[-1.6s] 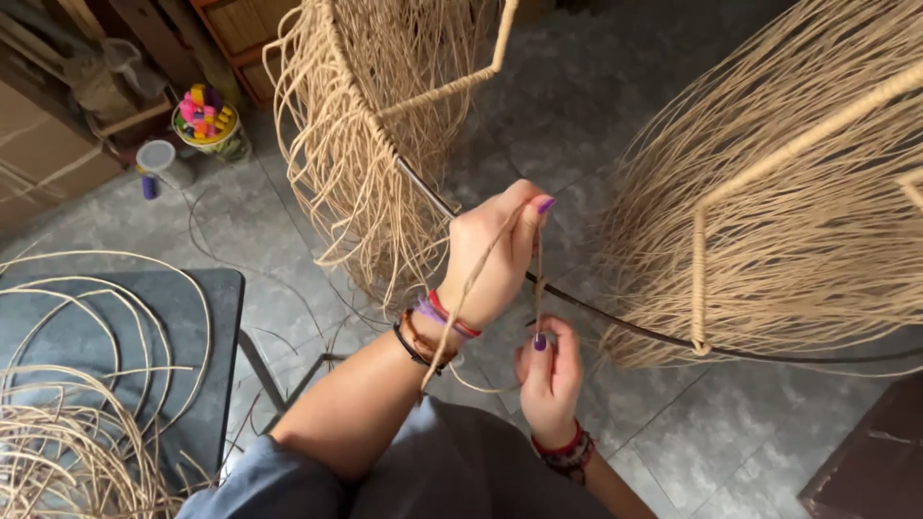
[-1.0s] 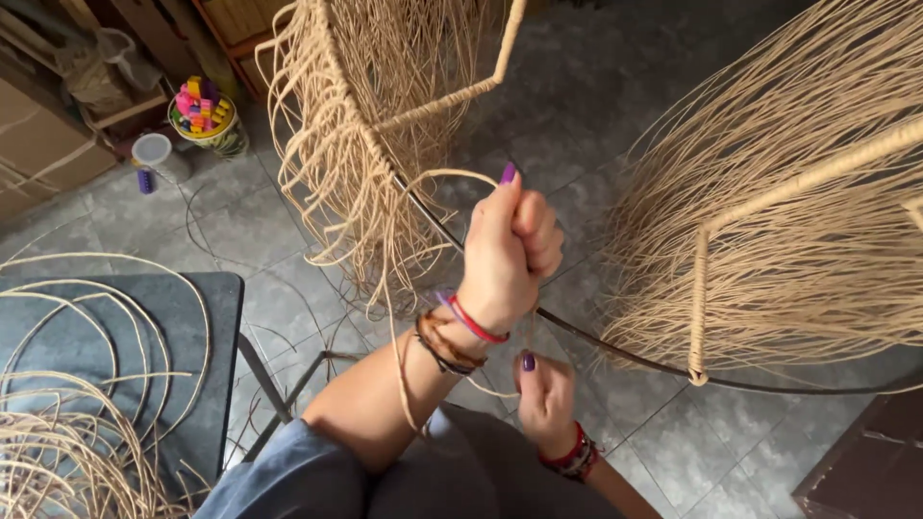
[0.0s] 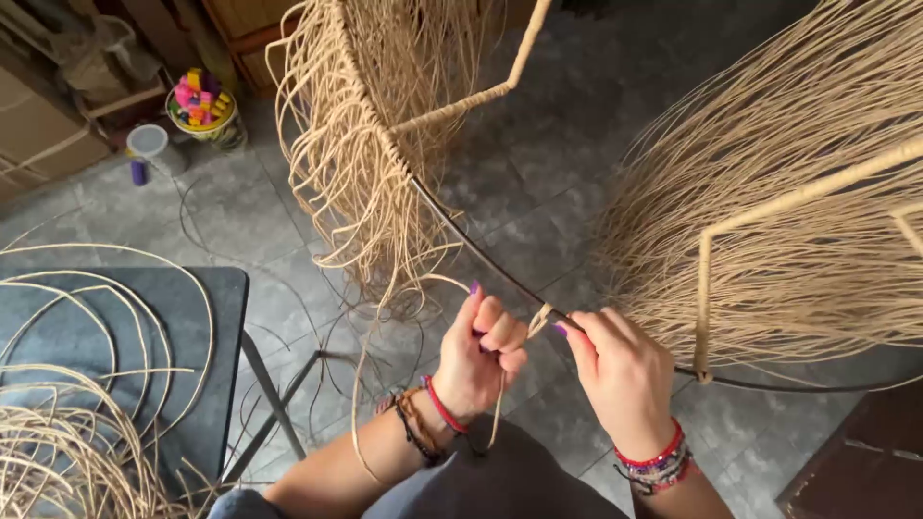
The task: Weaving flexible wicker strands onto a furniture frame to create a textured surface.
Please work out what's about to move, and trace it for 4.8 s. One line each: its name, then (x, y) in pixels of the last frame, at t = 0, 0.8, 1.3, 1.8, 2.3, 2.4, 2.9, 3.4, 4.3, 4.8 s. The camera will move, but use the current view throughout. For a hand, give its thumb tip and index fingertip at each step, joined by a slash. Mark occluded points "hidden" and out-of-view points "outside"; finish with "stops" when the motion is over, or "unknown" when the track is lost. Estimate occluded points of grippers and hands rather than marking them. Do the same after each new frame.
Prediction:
tan wicker strand: (430, 278) (470, 316) hidden hidden hidden hidden hidden hidden hidden hidden
tan wicker strand: hidden hidden hidden hidden outside outside outside outside (100, 515) (137, 460)
left hand: (477, 288)/(475, 335) (451, 315)/(496, 266) (411, 426)/(406, 370) outside/(124, 515) outside outside outside (73, 500)/(145, 432) (162, 489)/(219, 458) (202, 456)/(227, 500)
right hand: (565, 325)/(572, 323) (615, 340)/(624, 310) (461, 440)/(443, 415) outside/(153, 514) outside outside (237, 404)/(251, 418) (188, 476)/(140, 456) (288, 452)/(305, 475) (377, 517)/outside

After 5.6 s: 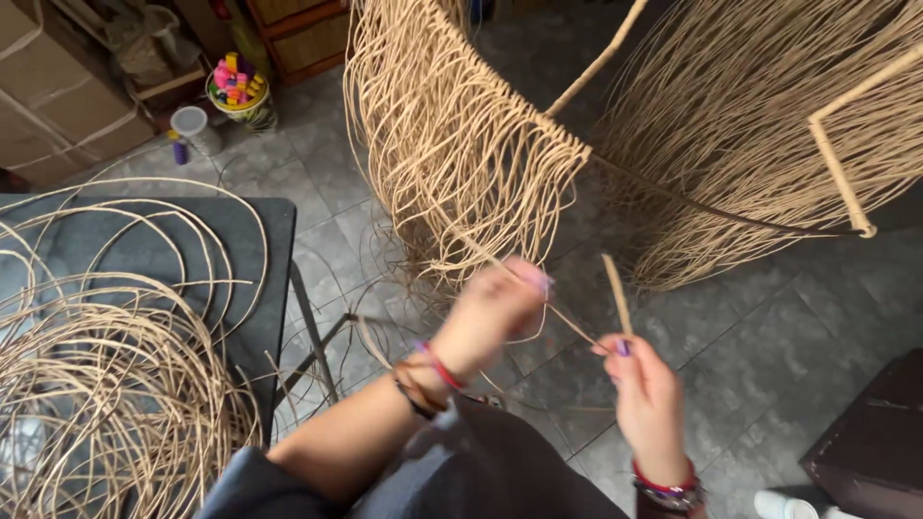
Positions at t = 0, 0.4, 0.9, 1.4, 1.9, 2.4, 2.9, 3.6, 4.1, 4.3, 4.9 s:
tan wicker strand: (571, 326) (573, 338) (571, 301) (559, 327) (665, 365) (677, 307) (678, 311) (692, 325) (691, 336) (687, 323) (748, 182)
left hand: (542, 291)/(541, 289) (563, 283)/(578, 304) (574, 306)/(608, 312) (520, 260)/(554, 280) (645, 405)/(662, 336) (575, 337)/(562, 306) (568, 321)/(559, 317) (652, 344)/(655, 308) (650, 333)/(648, 325) (647, 323)/(649, 314) (742, 280)/(761, 230)
right hand: (619, 351)/(600, 349) (614, 341)/(588, 347) (581, 351)/(570, 383) (599, 390)/(586, 375) (656, 391)/(642, 386) (775, 352)/(761, 350) (790, 332)/(775, 333) (738, 333)/(731, 341) (740, 348)/(741, 361) (729, 338)/(721, 342) (817, 210)/(807, 200)

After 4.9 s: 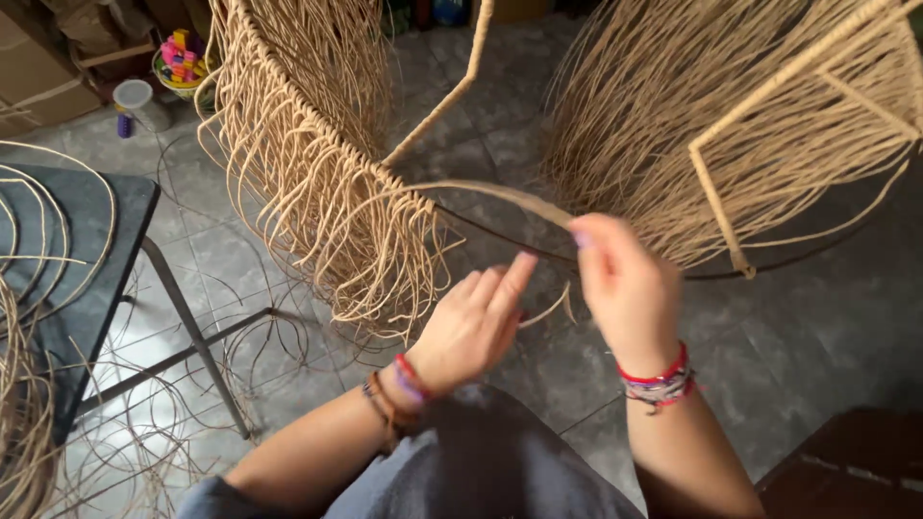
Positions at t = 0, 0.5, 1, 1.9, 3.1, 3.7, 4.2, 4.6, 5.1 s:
tan wicker strand: (519, 199) (571, 283) (578, 278) (522, 255) (551, 298) (529, 296) (481, 340) (485, 379) (463, 182)
left hand: (518, 309)/(528, 255) (557, 355)/(550, 362) (574, 264)/(566, 236) (427, 275)/(412, 270) (545, 286)/(562, 266) (405, 303)/(429, 288) (533, 320)/(563, 285) (542, 314)/(583, 287) (528, 195)/(512, 239)
right hand: (589, 238)/(578, 225) (571, 322)/(550, 299) (582, 289)/(590, 276) (553, 297)/(546, 299) (541, 314)/(531, 317) (552, 323)/(526, 322) (556, 321)/(557, 349) (543, 320)/(533, 340) (541, 330)/(542, 323)

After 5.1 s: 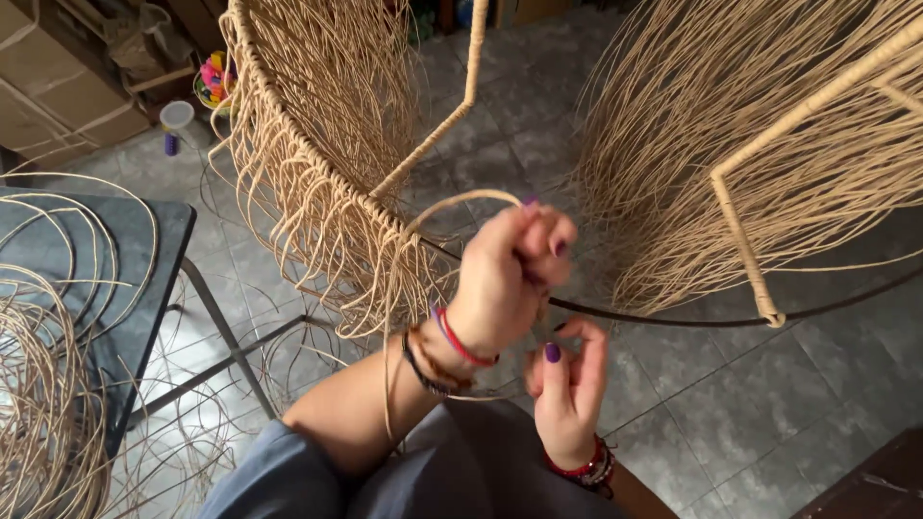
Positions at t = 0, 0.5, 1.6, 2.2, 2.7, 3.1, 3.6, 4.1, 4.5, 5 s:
tan wicker strand: (469, 196) (460, 177) (380, 293) (381, 367) hidden hidden hidden hidden hidden hidden
left hand: (535, 210)/(518, 256) (523, 177)/(510, 223) (412, 308)/(416, 354) (419, 265)/(452, 248) (394, 315)/(401, 264) (125, 380)/(136, 352) outside outside outside outside
right hand: (554, 347)/(556, 339) (546, 354)/(523, 350) (505, 308)/(509, 301) (526, 285)/(523, 271) (434, 311)/(427, 283) (204, 389)/(170, 374) outside outside outside outside

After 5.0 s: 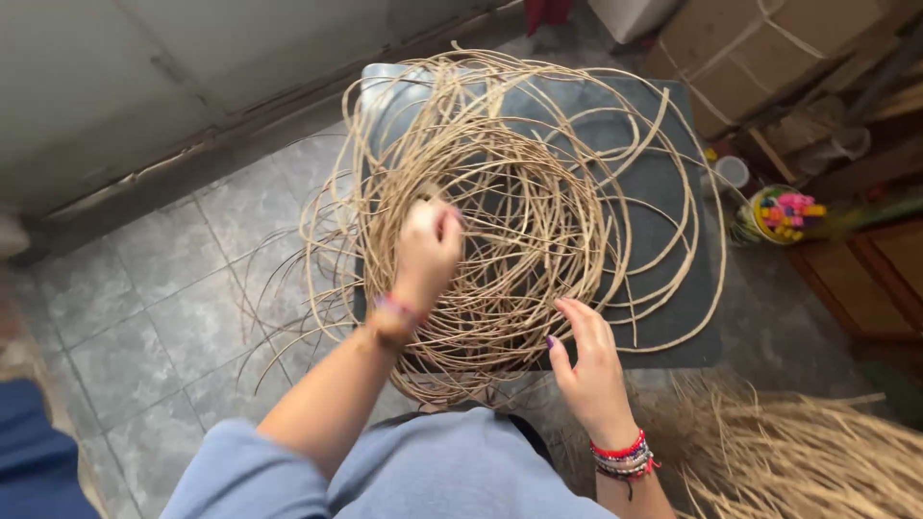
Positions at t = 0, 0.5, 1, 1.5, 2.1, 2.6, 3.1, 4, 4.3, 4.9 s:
tan wicker strand: (440, 202) (454, 181) (438, 197) (549, 293) (529, 288) (606, 366) (583, 386) (563, 336) (616, 404) (529, 294)
left hand: (448, 217)/(458, 225) (459, 190)/(449, 176) (425, 197)/(429, 190) (531, 293)/(533, 282) (521, 304)/(547, 314) (602, 481)/(588, 503) (619, 462)/(622, 485) (608, 441)/(606, 467) (601, 334)/(598, 360) (588, 337)/(593, 376)
right hand: (553, 338)/(556, 303) (545, 297)/(539, 273) (534, 273)/(526, 247) (606, 256)/(581, 249) (537, 428)/(515, 440) (594, 437)/(605, 393) outside/(599, 506) (629, 511)/(614, 488) outside (601, 464)/(594, 439)

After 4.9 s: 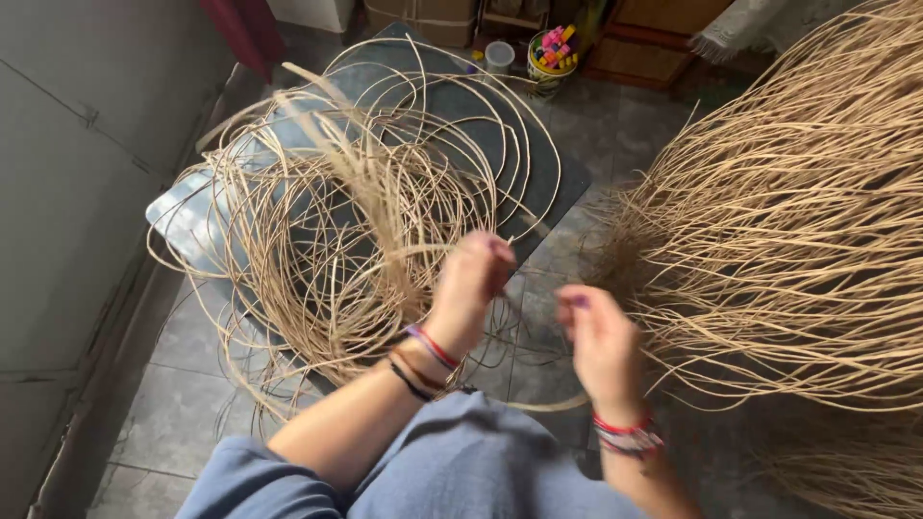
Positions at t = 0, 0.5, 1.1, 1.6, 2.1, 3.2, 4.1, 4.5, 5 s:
tan wicker strand: (425, 249) (423, 267) (568, 302) (627, 321) (678, 380) outside outside outside (903, 437)
left hand: (485, 236)/(515, 258) (489, 252)/(512, 272) (500, 246)/(521, 265) (638, 311)/(665, 319) (767, 480)/(842, 469) (766, 427)/(747, 414) outside (863, 425)/(874, 423) (846, 326)/(848, 325)
right hand: (576, 306)/(557, 296) (555, 294)/(535, 289) (615, 326)/(599, 323) (644, 367)/(622, 388) (723, 478)/(717, 490) outside outside outside outside

